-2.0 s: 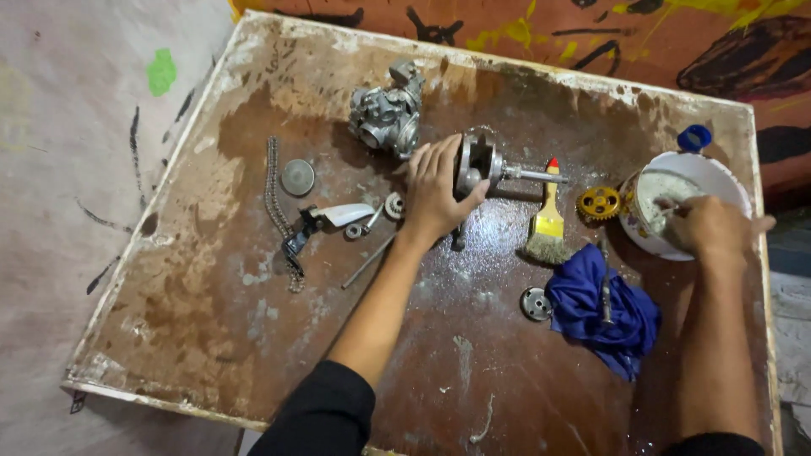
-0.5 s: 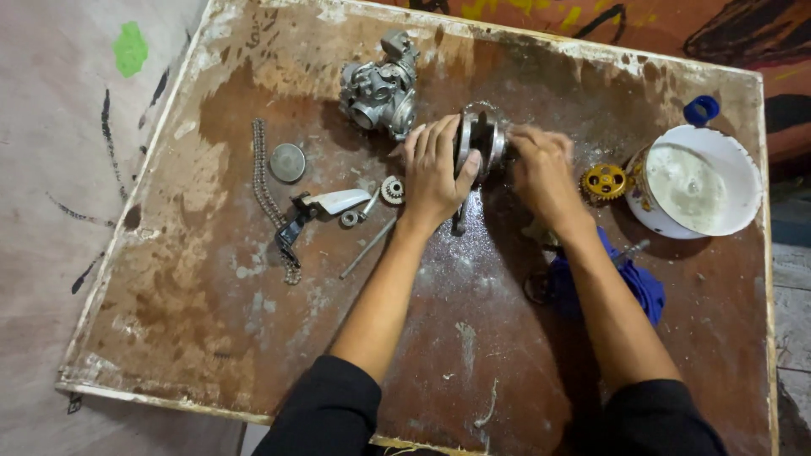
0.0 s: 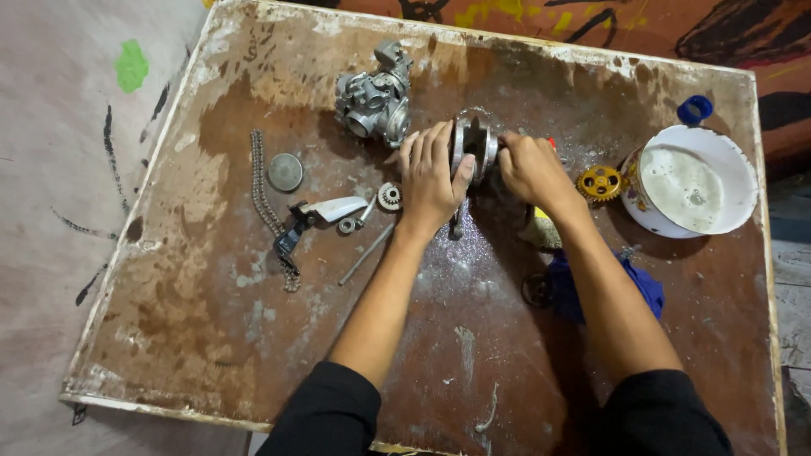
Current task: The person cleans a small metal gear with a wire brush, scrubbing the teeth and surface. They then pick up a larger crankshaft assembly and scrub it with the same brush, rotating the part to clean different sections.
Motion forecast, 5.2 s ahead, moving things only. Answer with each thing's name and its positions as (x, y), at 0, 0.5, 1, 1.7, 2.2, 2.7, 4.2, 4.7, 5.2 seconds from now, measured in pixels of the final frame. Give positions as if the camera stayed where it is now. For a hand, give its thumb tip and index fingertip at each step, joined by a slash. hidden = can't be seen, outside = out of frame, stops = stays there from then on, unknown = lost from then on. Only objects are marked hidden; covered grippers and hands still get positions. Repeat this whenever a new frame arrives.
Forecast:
small piece of sandpaper: hidden hidden (506, 138) (516, 129) (475, 104) (464, 106) (474, 153) (470, 165) (461, 179)
left hand: (471, 156)/(448, 124) (472, 155)/(449, 122) (468, 154)/(449, 121) (462, 157)/(445, 126) (456, 158)/(448, 133) (458, 158)/(452, 149) (434, 151)/(440, 138) (461, 146)/(450, 123) (446, 141)/(448, 124)
right hand: (506, 151)/(503, 151) (499, 122)/(519, 152) (510, 152)/(494, 126) (518, 145)/(499, 104) (477, 151)/(472, 86) (465, 126)/(468, 124) (482, 204)/(476, 149) (484, 211)/(483, 163) (477, 215)/(470, 168)

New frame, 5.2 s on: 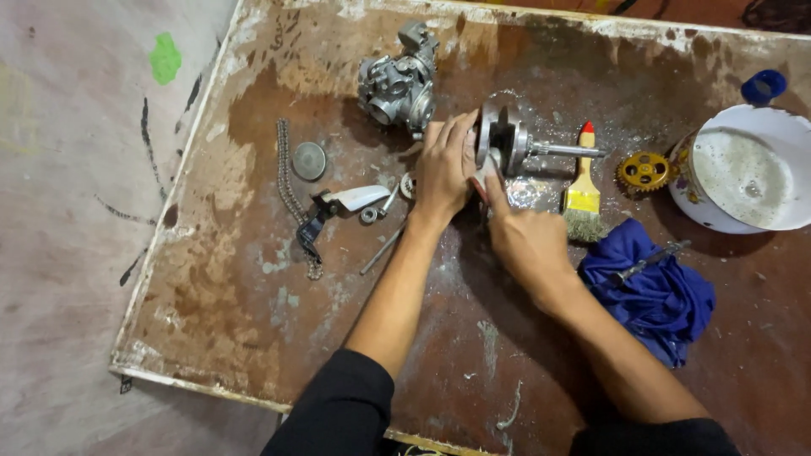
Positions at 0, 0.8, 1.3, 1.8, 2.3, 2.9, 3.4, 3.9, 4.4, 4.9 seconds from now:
small piece of sandpaper: (487, 172) (623, 143) hidden hidden hidden hidden (656, 118) (575, 133) (586, 154) (594, 163)
right hand: (502, 210)/(497, 161) (616, 158)/(613, 121) (597, 175)/(575, 146) (594, 162)/(610, 169) (567, 166)/(590, 146) (585, 147)/(582, 137) (630, 131)/(654, 137) (596, 140)/(596, 129) (588, 163)/(588, 155) (594, 161)/(582, 186)

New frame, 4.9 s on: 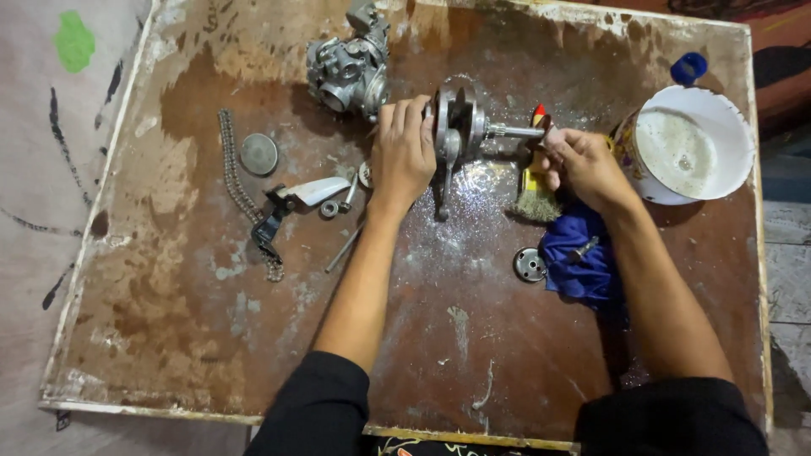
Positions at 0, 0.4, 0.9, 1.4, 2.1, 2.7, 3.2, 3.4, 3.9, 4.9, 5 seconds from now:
small piece of sandpaper: (553, 134) (558, 125) (546, 123) (538, 120) (559, 112) (503, 117) hidden hidden hidden (515, 123) (520, 119)
right hand: (553, 132)/(542, 158) (568, 118)/(552, 140) (557, 119)/(543, 135) (541, 129)/(543, 112) (566, 116)/(568, 106) (499, 123)/(520, 109) (497, 149)/(511, 145) (500, 153)/(511, 144) (518, 141)/(520, 119) (525, 123)/(514, 92) (531, 121)/(530, 98)

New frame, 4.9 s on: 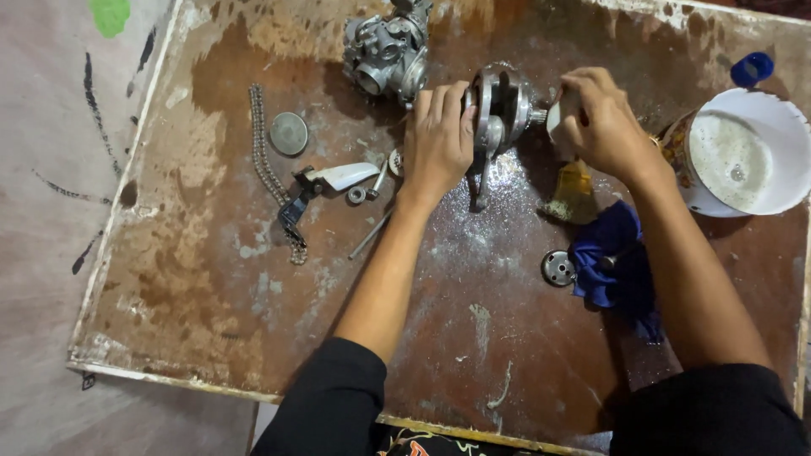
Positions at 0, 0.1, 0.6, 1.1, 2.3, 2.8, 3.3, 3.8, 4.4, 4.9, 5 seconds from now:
small piece of sandpaper: (558, 117) (563, 112) hidden hidden hidden hidden hidden hidden (578, 105) (566, 106) (564, 106)
left hand: (468, 108)/(462, 84) (472, 106)/(466, 79) (467, 107)/(462, 82) (462, 109)/(460, 89) (508, 147)/(464, 86) (507, 143)/(470, 83) (501, 158)/(463, 96) (507, 151)/(467, 88) stops
right hand: (569, 117)/(561, 83) (575, 115)/(576, 90) (558, 125)/(570, 124) (533, 153)/(551, 161) (554, 112)/(556, 121) (537, 141)/(554, 141) (538, 158)/(554, 166) (555, 118)/(561, 134) (581, 130)/(573, 119) (550, 130)/(551, 95) (551, 125)/(552, 95)

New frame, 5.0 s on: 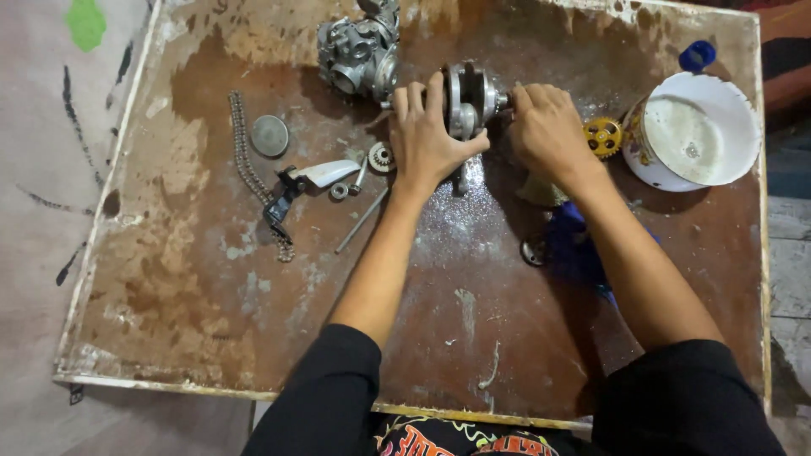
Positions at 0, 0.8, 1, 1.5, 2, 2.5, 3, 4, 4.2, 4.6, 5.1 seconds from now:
metal crankshaft assembly: (468, 99) (467, 100) (467, 101) (465, 106) (461, 109) (459, 122) (459, 125) (505, 135) (499, 122) (495, 117) (479, 109)
small piece of sandpaper: (534, 93) (520, 96) (520, 91) (522, 81) (442, 96) (464, 81) (473, 105) (540, 141) (539, 136) (536, 125) (534, 113)
grey metal carburetor: (357, 54) (357, 54) (357, 54) (357, 54) (357, 54) (366, 47) stops
small silver gear: (381, 157) (381, 157) (381, 157) (381, 157) (381, 157) (382, 161) (364, 134) (371, 104) stops
left hand: (482, 136)/(440, 77) (481, 137)/(438, 78) (480, 137)/(438, 75) (478, 146)/(438, 82) (456, 119)/(430, 87) (464, 151)/(456, 84) (444, 145)/(464, 98) (523, 168)/(492, 94) (519, 154)/(483, 94) (509, 157)/(482, 77) (491, 143)/(466, 67)
right hand: (524, 113)/(522, 84) (530, 125)/(525, 89) (508, 121)/(519, 103) (530, 84)/(525, 88) (443, 124)/(448, 74) (466, 88)/(465, 87) (462, 119)/(479, 103) (547, 165)/(544, 127) (527, 145)/(538, 118) (525, 136)/(538, 124) (544, 139)/(524, 89)

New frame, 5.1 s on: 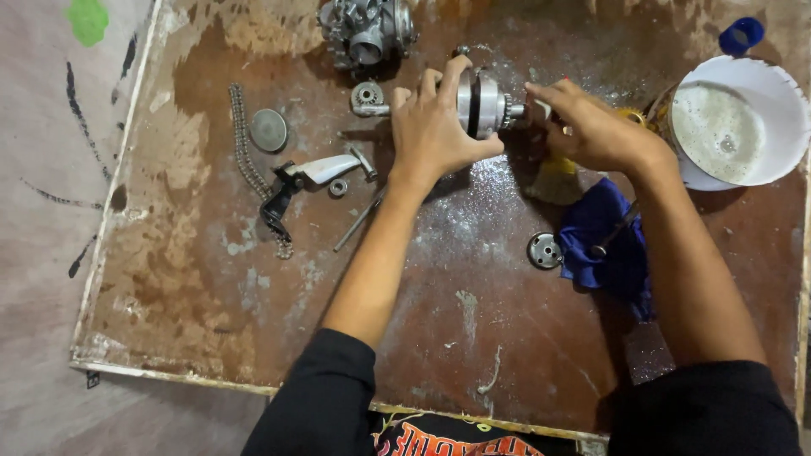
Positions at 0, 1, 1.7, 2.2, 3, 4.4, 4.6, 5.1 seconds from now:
left hand: (489, 141)/(462, 60) (494, 145)/(463, 61) (490, 146)/(465, 60) (490, 149)/(458, 66) (492, 147)/(459, 65) (490, 150)/(458, 64) (488, 139)/(449, 61) (489, 150)/(441, 60)
right hand: (548, 137)/(527, 83) (540, 128)/(536, 101) (516, 140)/(531, 142) (522, 119)/(536, 84) (537, 112)/(557, 100) (515, 139)/(530, 126) (520, 107)/(531, 113) (512, 142)/(527, 150)

